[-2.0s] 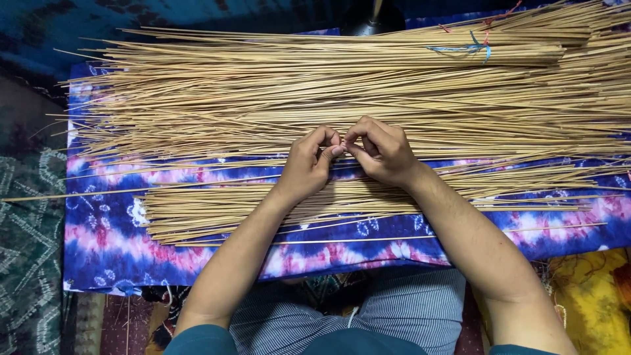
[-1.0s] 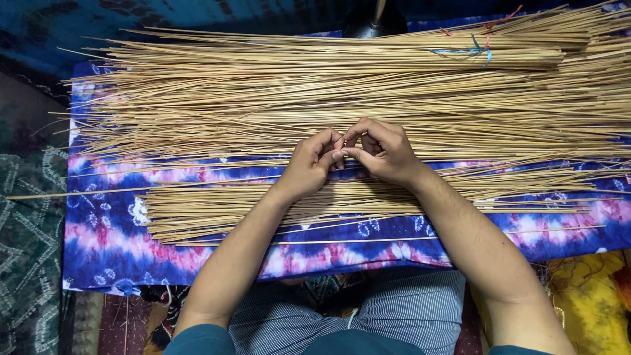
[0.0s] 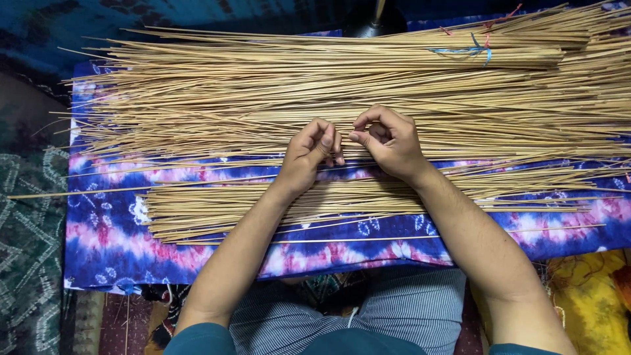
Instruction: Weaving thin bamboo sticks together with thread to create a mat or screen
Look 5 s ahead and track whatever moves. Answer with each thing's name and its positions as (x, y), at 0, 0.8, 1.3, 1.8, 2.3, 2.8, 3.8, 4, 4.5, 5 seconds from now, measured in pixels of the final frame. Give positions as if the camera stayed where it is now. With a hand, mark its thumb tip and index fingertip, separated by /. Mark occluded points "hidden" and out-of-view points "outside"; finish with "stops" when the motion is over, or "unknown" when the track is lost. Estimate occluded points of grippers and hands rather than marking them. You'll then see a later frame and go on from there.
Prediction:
left hand: (330, 133)/(334, 140) (338, 133)/(339, 133) (317, 122)/(325, 133) (347, 143)/(340, 138) (349, 142)/(343, 144) (345, 140)/(341, 146) (338, 137)/(337, 142) (331, 134)/(334, 143) (349, 144)/(345, 142) (344, 140)/(341, 143)
right hand: (353, 132)/(357, 126) (350, 134)/(352, 131) (356, 129)/(356, 133) (356, 133)/(360, 138) (350, 139)/(352, 143) stops

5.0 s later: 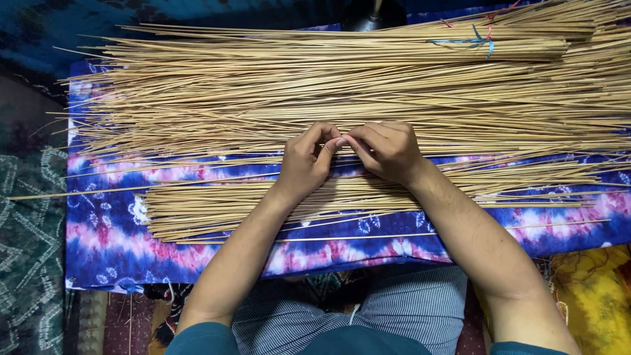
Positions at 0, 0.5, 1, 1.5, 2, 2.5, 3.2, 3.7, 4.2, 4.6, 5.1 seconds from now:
long thin bamboo stick: (188, 183) (188, 183) (188, 183) (188, 183) (188, 183) (188, 183) (188, 183) (188, 183) (188, 183) (183, 174) (178, 147)
left hand: (342, 139)/(340, 142) (340, 139)/(340, 148) (342, 140)/(339, 146) (341, 139)/(341, 145) (341, 138)/(341, 148) (326, 135)/(329, 164) (316, 122)/(322, 160) (319, 117)/(320, 149) (324, 121)/(320, 153) (325, 125)/(319, 149) (307, 117)/(302, 127)
right hand: (351, 135)/(349, 138) (348, 138)/(347, 140) (347, 137)/(346, 139) (349, 136)/(351, 135) (344, 138)/(346, 138) (350, 130)/(352, 137) (368, 131)/(395, 156) (347, 167)/(347, 161) (348, 171)/(347, 163) (349, 163)/(346, 152) (368, 121)/(362, 120)

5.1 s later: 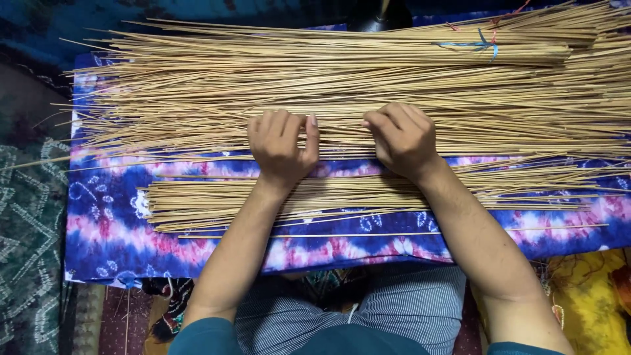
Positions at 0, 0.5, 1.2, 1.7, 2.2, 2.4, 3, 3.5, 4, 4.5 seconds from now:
long thin bamboo stick: (182, 141) (177, 134) (180, 130) (186, 129) (184, 131) (181, 130) (188, 125) (188, 127) (184, 125) (182, 127)
left hand: (312, 114)/(305, 124) (322, 124)/(311, 127) (321, 118)/(310, 129) stops
right hand: (371, 119)/(365, 119) (355, 132)/(355, 130) (360, 132)/(372, 129) (359, 121)/(371, 125) (358, 122)/(365, 121) (356, 125)/(360, 120) (352, 131)/(355, 129) stops

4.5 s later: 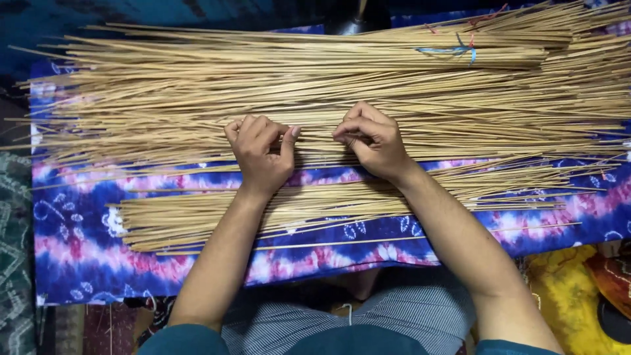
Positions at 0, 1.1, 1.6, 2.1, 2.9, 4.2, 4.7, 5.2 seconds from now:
long thin bamboo stick: (153, 139) (160, 141) (160, 142) (163, 140) (182, 136) (148, 163) (153, 160) (153, 160)
left hand: (298, 123)/(291, 136) (293, 120)/(286, 134) (294, 120)/(286, 135) (298, 123)/(288, 137) (290, 120)/(282, 126) (319, 148)/(323, 142) (316, 150)/(320, 146) (317, 149)/(320, 150)
right hand: (335, 133)/(335, 136) (339, 127)/(338, 123) (358, 111)/(369, 114) (376, 100)/(376, 113) (355, 125)/(353, 115) (331, 147)/(328, 148) stops

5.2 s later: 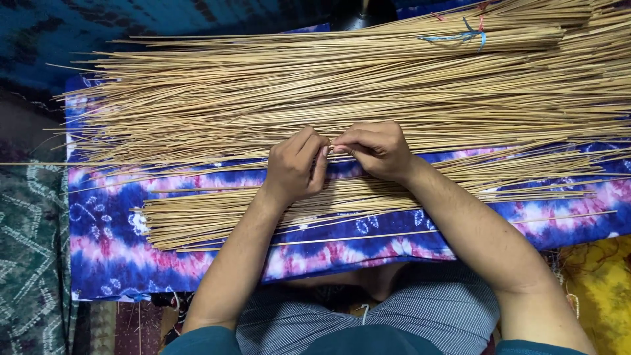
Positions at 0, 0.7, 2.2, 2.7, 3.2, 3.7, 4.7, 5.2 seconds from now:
long thin bamboo stick: (166, 164) (166, 162) (164, 160) (162, 159) (164, 160) (162, 160) (171, 152) (201, 121)
left hand: (324, 147)/(327, 147) (329, 149)/(327, 153) (322, 143)/(326, 142) (326, 143)/(326, 144) (325, 144)/(326, 144) (325, 144)/(321, 145) (324, 138)/(312, 133) (301, 130)/(303, 108)
right hand: (339, 146)/(337, 149) (342, 145)/(342, 151) (342, 142)/(338, 145) (344, 141)/(336, 142) (346, 138)/(343, 143) (345, 137)/(345, 146) (353, 122)/(355, 136) (392, 83)/(385, 100)

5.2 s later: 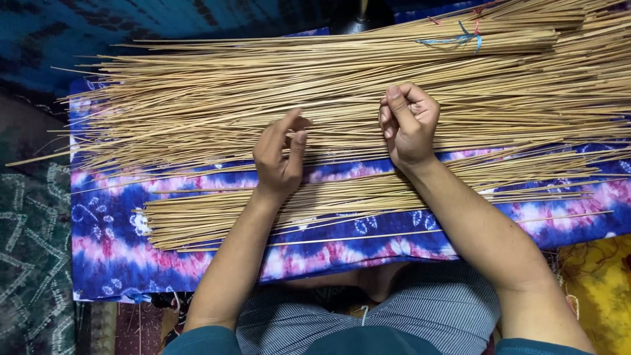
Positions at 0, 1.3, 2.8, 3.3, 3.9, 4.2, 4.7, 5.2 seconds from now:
long thin bamboo stick: (202, 122) (265, 61) (180, 92) (346, 65) (401, 76) (397, 86) (397, 88) (402, 82)
left hand: (301, 131)/(303, 109) (316, 142)/(320, 117) (323, 138)/(324, 138) (321, 136)/(325, 136) (340, 154)/(342, 146) stops
right hand: (392, 85)/(385, 102) (328, 161)/(326, 161) (334, 142)/(329, 144) (341, 135)/(329, 132) (379, 100)/(369, 104) (381, 102)/(376, 106) (382, 102)/(377, 105) (376, 106)/(368, 109)

